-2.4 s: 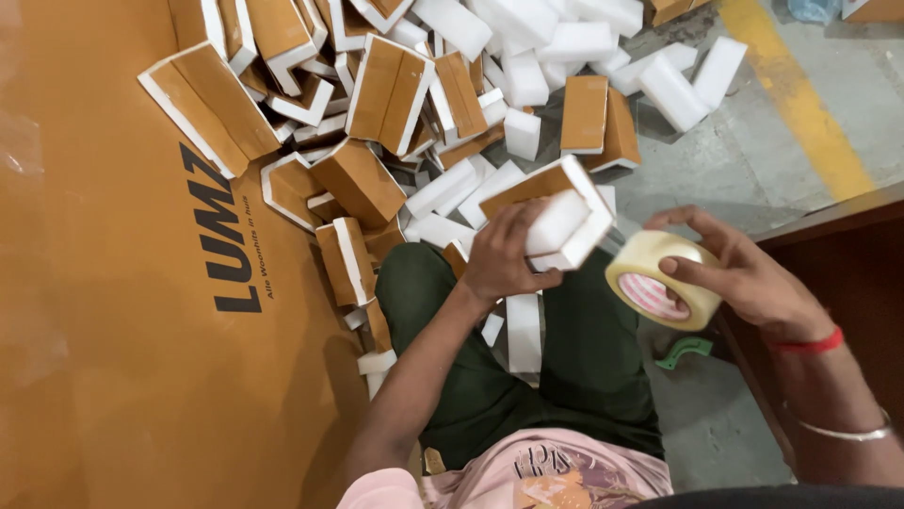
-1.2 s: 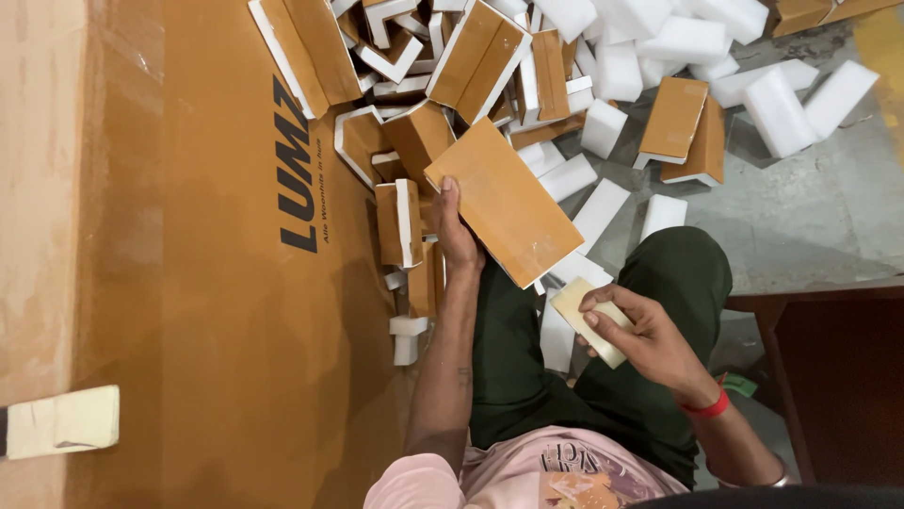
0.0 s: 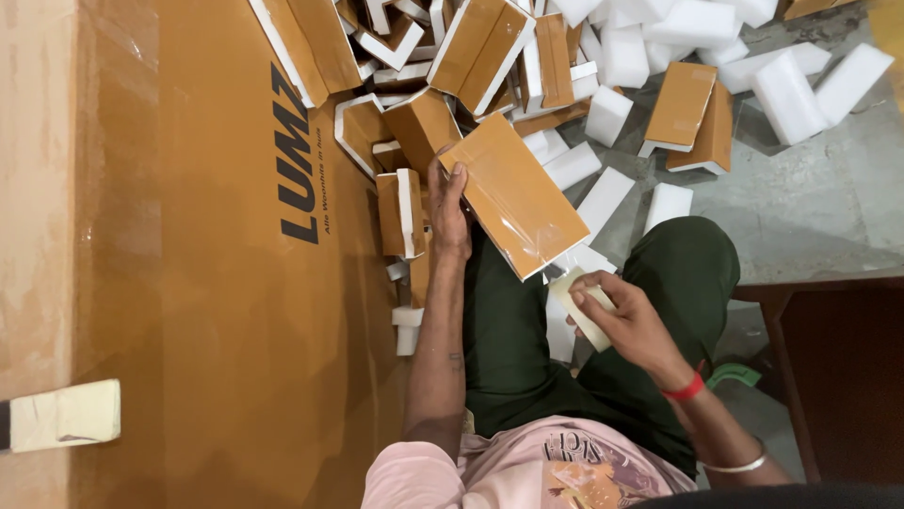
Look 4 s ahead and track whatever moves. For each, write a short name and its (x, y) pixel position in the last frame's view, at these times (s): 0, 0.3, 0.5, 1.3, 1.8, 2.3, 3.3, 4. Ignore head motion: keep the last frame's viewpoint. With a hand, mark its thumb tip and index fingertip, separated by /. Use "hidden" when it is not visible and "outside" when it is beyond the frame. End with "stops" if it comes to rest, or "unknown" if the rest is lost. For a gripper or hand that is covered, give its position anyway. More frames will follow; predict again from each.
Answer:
roll of clear packing tape: (583, 308) (573, 297) (575, 290) (583, 274) (590, 287) (577, 270) (545, 294) (591, 308)
cardboard corner protector with white foam block: (513, 195) (523, 196) (532, 194) (510, 198) (525, 172) (530, 191) (463, 262) (526, 254)
left hand: (459, 168)/(453, 147) (468, 164)/(457, 149) (481, 157)/(482, 127) (530, 243)/(510, 189) (531, 206)/(480, 145) (524, 215)/(491, 172) (509, 266)/(509, 256) (551, 269)/(558, 254)
right hand: (581, 296)/(572, 294) (566, 278)/(561, 278) (570, 266)/(564, 272) (587, 270)/(578, 247) (605, 273)/(591, 268) (594, 261)/(584, 253) (520, 288)/(525, 249) (564, 284)/(567, 267)

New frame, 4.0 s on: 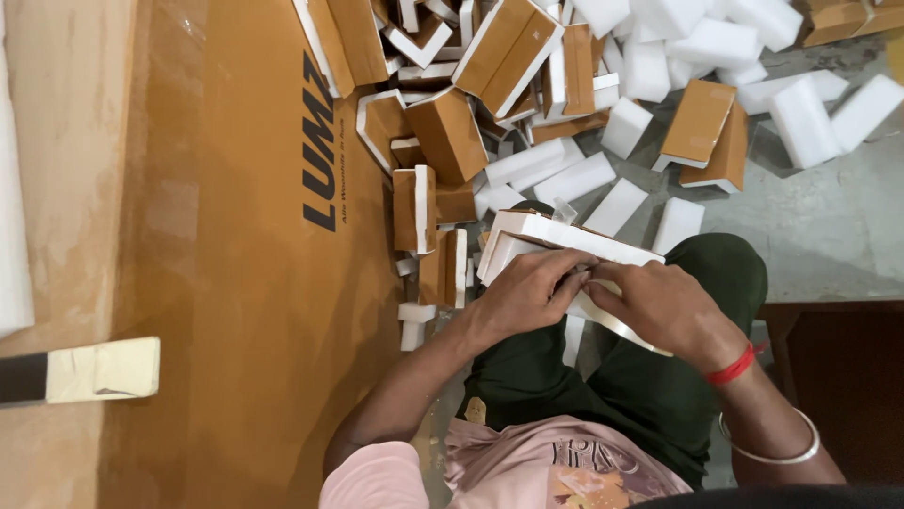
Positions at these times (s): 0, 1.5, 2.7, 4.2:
roll of clear packing tape: (617, 317) (644, 241) (644, 287) (630, 293)
cardboard corner protector with white foam block: (558, 257) (527, 254) (532, 276) (562, 240)
left hand: (584, 274)/(592, 260) (536, 285)/(506, 236) (489, 167)/(491, 163) (414, 424)/(410, 422)
right hand: (593, 291)/(595, 274) (571, 284)/(602, 266) (572, 318)/(600, 299) (598, 281)/(613, 270)

